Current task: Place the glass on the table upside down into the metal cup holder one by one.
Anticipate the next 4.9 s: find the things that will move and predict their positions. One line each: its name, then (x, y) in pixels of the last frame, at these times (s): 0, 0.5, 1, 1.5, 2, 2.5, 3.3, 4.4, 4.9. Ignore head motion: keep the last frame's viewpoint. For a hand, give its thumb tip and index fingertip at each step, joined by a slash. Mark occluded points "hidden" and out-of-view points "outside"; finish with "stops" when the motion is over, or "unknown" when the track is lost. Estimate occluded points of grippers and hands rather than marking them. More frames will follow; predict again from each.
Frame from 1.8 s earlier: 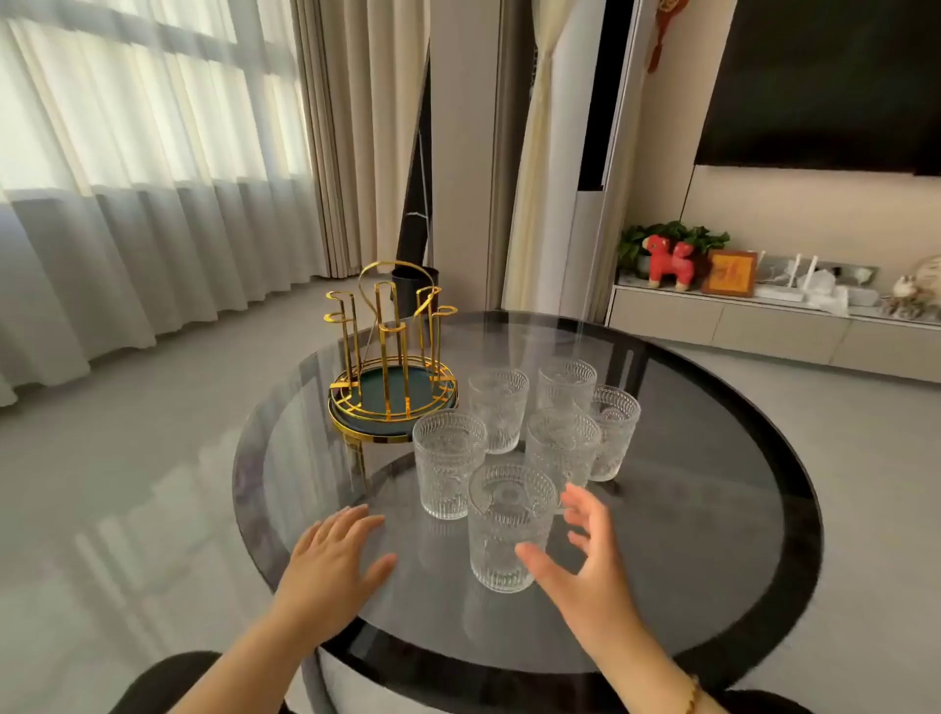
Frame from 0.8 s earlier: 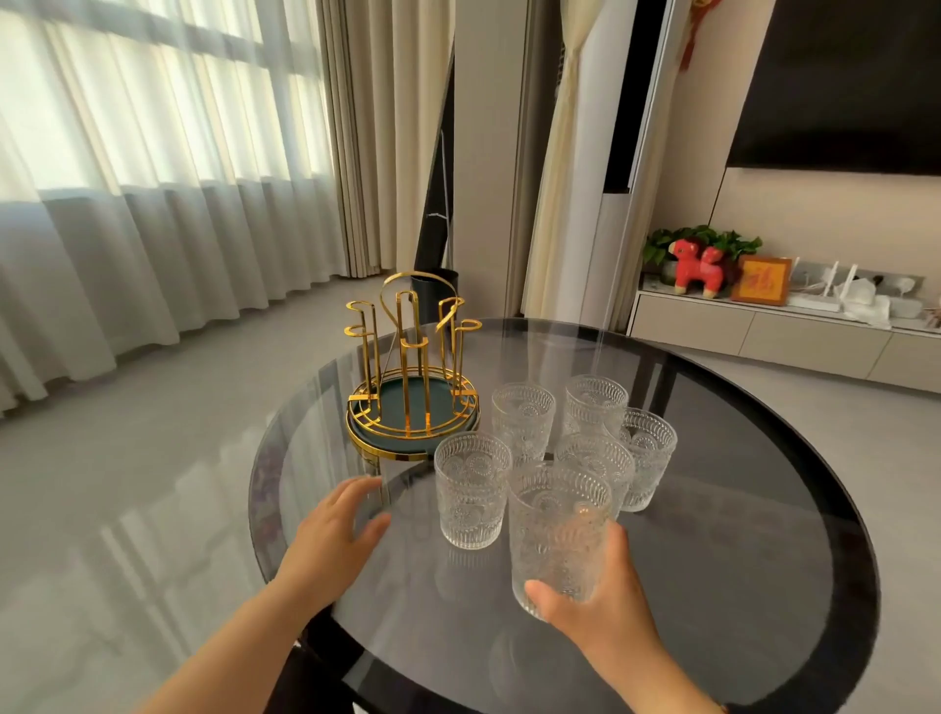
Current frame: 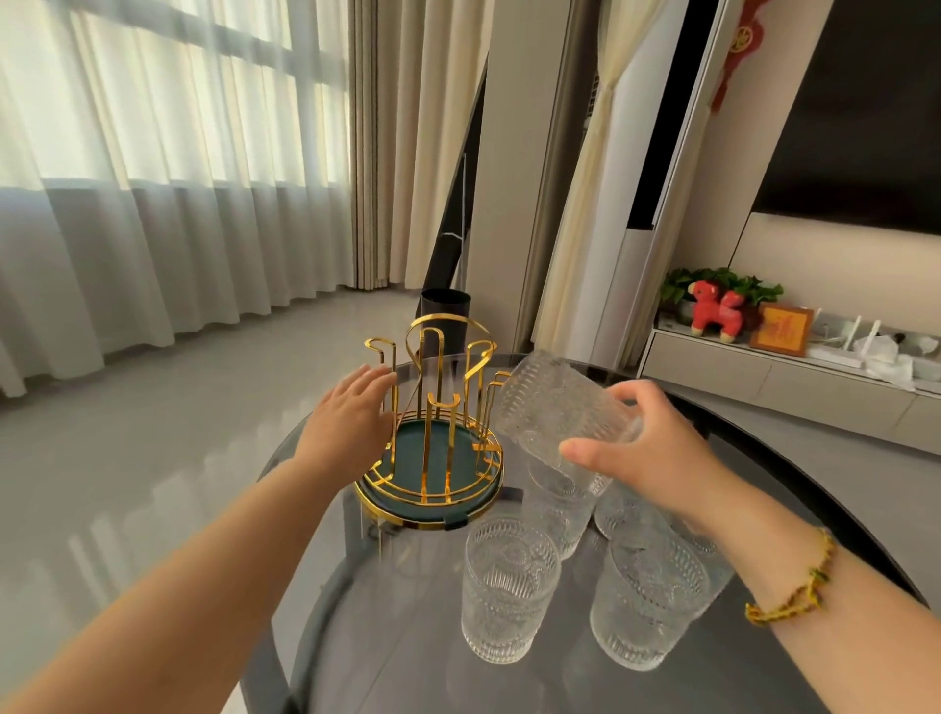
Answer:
clear ribbed glass: (566, 420) (489, 401) (437, 446) (441, 461) (431, 466) stops
clear ribbed glass: (507, 590) (507, 590) (507, 590) (507, 590) (507, 590) (507, 590) (505, 571) (591, 416) (537, 382)
left hand: (394, 401)/(396, 359) (374, 425)/(392, 377) (377, 429)/(391, 377) (384, 431)/(391, 382) (387, 450)/(383, 392) (401, 624)/(392, 572) (403, 622)/(394, 573) (404, 434)/(391, 381) (399, 438)/(389, 385)
right hand: (552, 443)/(591, 391) (476, 409)/(514, 334) (416, 446)/(438, 371) (415, 451)/(434, 374) (458, 458)/(484, 388) (497, 677)/(550, 586) (464, 626)/(526, 567) (585, 413)/(635, 367) (521, 367)/(566, 320)

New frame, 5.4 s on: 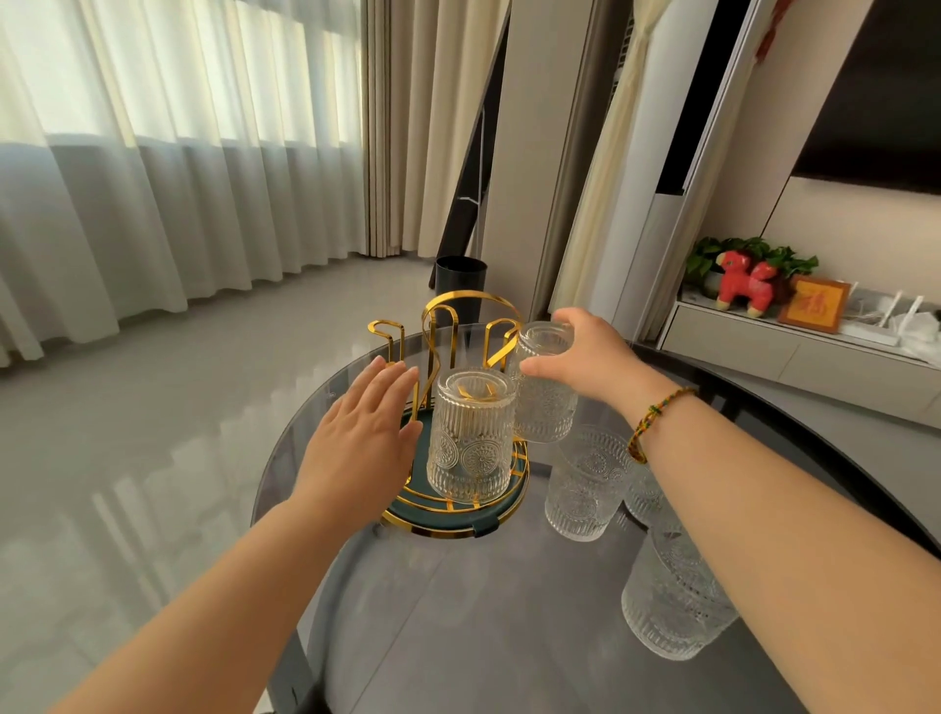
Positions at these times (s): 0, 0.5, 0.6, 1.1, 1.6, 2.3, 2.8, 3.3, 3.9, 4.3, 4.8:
clear ribbed glass: (545, 381) (520, 402) (518, 401) (510, 407) (495, 414) stops
clear ribbed glass: (679, 595) (679, 595) (679, 595) (679, 595) (679, 595) (679, 595) (676, 569) (668, 586) (623, 381) (584, 310) (472, 287)
left hand: (420, 409)/(413, 353) (396, 401)/(390, 348) (395, 402)/(389, 349) (383, 404)/(375, 354) (404, 480)/(394, 418) (468, 620)/(455, 566) (468, 619)/(457, 568) (450, 595)/(451, 547) (392, 383)/(393, 357) (354, 411)/(367, 406) (326, 415)/(347, 414)
right hand: (514, 362)/(550, 306) (487, 385)/(527, 323) (486, 385)/(526, 323) (477, 388)/(510, 326) (554, 433)/(579, 369) (653, 634)/(734, 579) (617, 604)/(698, 576) (630, 616)/(670, 557) (611, 396)/(670, 339) (575, 309)/(632, 247) (460, 280)/(491, 218)

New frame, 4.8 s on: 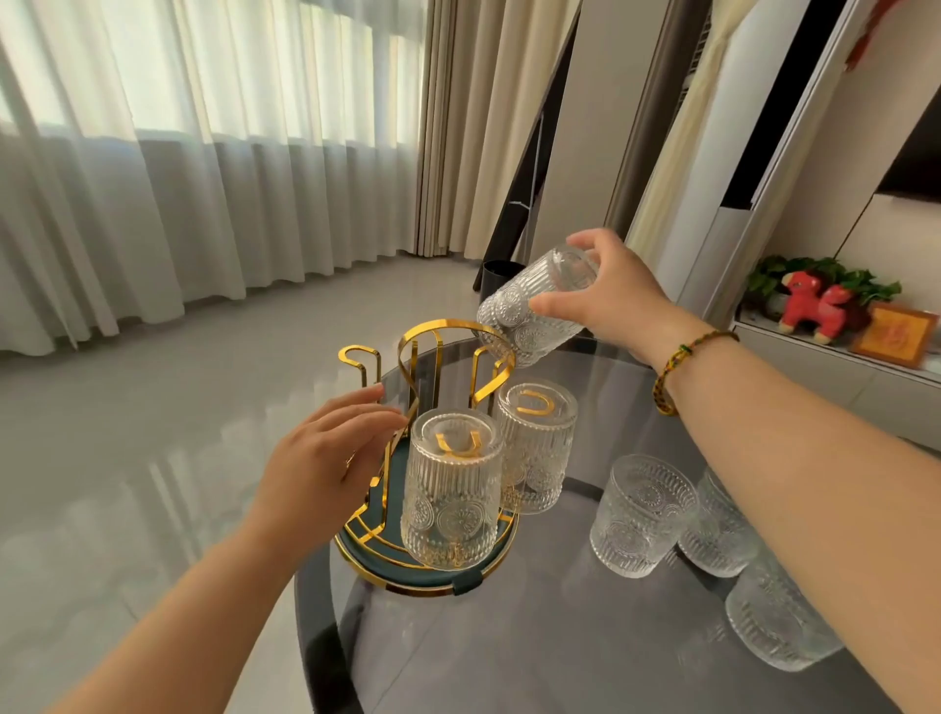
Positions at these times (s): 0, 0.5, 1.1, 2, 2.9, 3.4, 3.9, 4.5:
clear ribbed glass: (538, 306) (498, 347) (495, 357) (551, 423) stops
clear ribbed glass: (643, 515) (643, 515) (643, 515) (643, 515) (642, 507) (641, 537) (695, 444) (700, 424)
gold cup holder with green tray: (432, 483) (432, 483) (432, 483) (432, 483) (432, 483) (432, 483) (432, 483) (445, 466)
left hand: (387, 428)/(405, 426) (378, 400)/(395, 385) (375, 395)/(399, 381) (425, 555)/(426, 506) (481, 652)/(468, 579) (482, 655)/(469, 582) (414, 571)/(416, 517) (376, 424)/(389, 381)
right hand: (526, 299)/(561, 236) (486, 343)/(499, 291) (482, 367)/(475, 323) (650, 563)/(677, 534) (596, 536)/(671, 500) (603, 566)/(652, 530) (683, 467)/(713, 440) (702, 444)/(730, 411)

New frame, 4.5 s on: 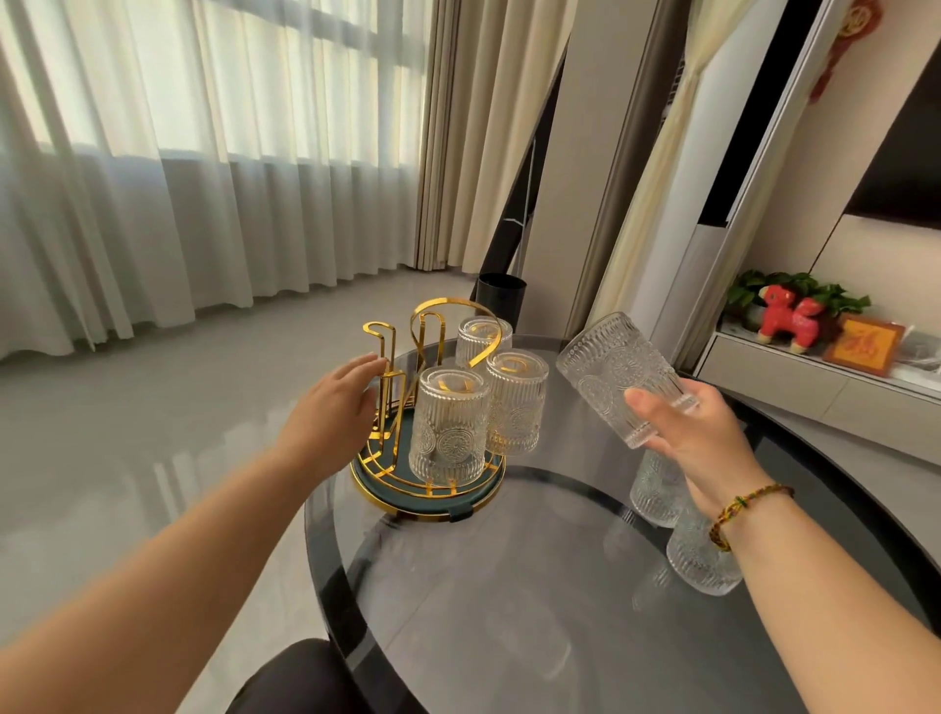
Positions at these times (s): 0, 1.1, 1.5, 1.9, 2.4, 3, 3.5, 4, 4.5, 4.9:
clear ribbed glass: (625, 380) (580, 402) (523, 448) (514, 483) stops
clear ribbed glass: (704, 549) (704, 549) (704, 549) (704, 549) (704, 549) (704, 549) (704, 549) (726, 532) (748, 507) (675, 413)
gold cup holder with green tray: (431, 428) (495, 465) (481, 473) stops
left hand: (374, 382)/(385, 350) (438, 398)/(453, 386) (424, 421)/(442, 401) (420, 437)/(440, 408) (435, 437)/(446, 402) (492, 582)/(502, 557) (565, 635)/(570, 589) (562, 636)/(564, 590) (525, 638)/(536, 604) (402, 552)/(397, 495)
right hand: (621, 390)/(649, 371) (587, 396)/(590, 314) (506, 454)/(512, 361) (490, 484)/(493, 395) (494, 468)/(497, 395) (619, 511)/(624, 458) (694, 578)/(782, 544) (675, 545)/(740, 539) (707, 533)/(750, 484) (642, 478)/(690, 381)

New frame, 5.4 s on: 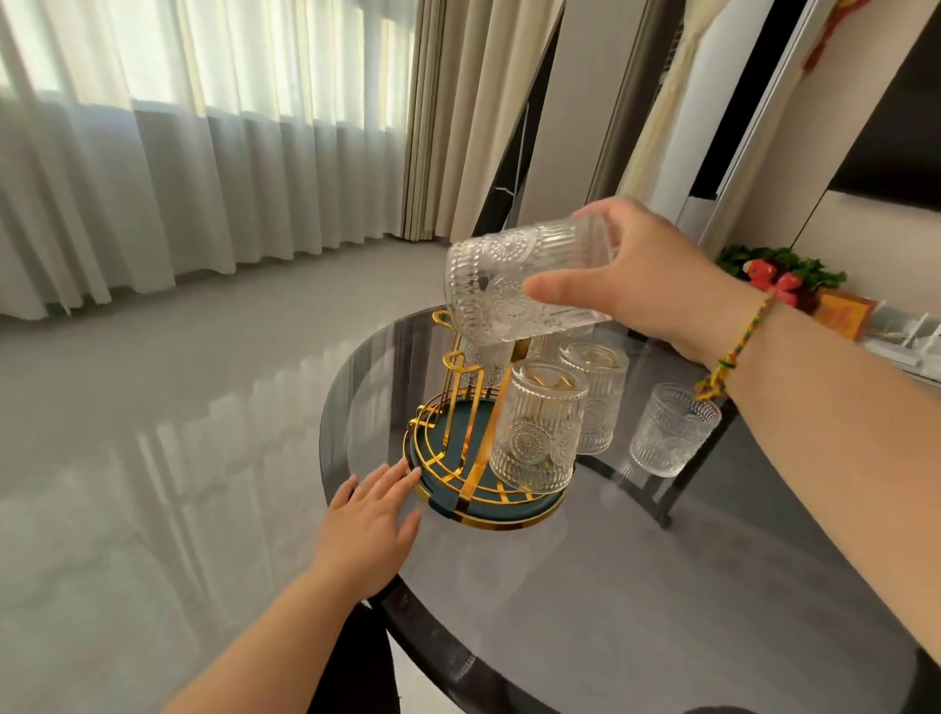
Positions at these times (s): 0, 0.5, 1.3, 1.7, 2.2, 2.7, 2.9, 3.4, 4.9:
clear ribbed glass: (531, 280) (461, 356) (450, 400) stops
clear ribbed glass: (672, 430) (672, 430) (672, 430) (672, 430) (672, 430) (681, 427) (679, 429) (704, 436) (461, 280)
left hand: (422, 493)/(420, 448) (420, 492)/(421, 447) (417, 497)/(424, 455) (501, 557)/(519, 526) (557, 568)/(566, 542) (561, 566)/(573, 536) (559, 566)/(572, 535) (543, 567)/(554, 540) (436, 509)/(434, 458)
right hand: (513, 282)/(553, 211) (428, 347)/(461, 271) (435, 357)/(456, 304) (597, 371)/(589, 349) (672, 457)/(708, 443) (637, 441)/(701, 429) (639, 440)/(686, 436) (668, 447)/(701, 425) (440, 275)/(463, 207)

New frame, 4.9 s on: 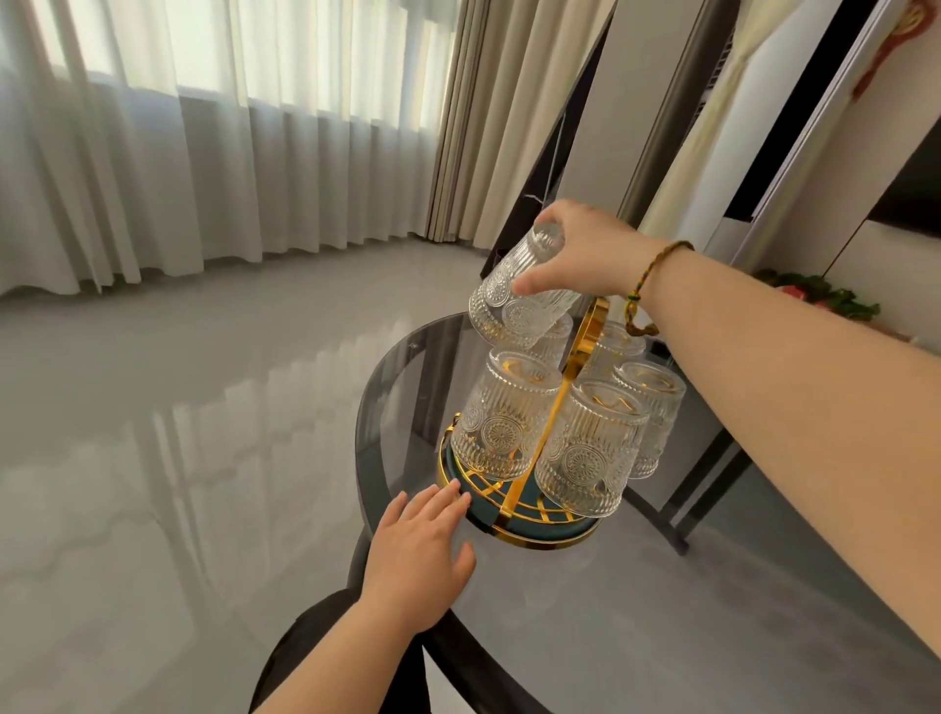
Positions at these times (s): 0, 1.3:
clear ribbed glass: (523, 291) (477, 365)
right hand: (505, 285)/(528, 217) (462, 336)/(491, 301)

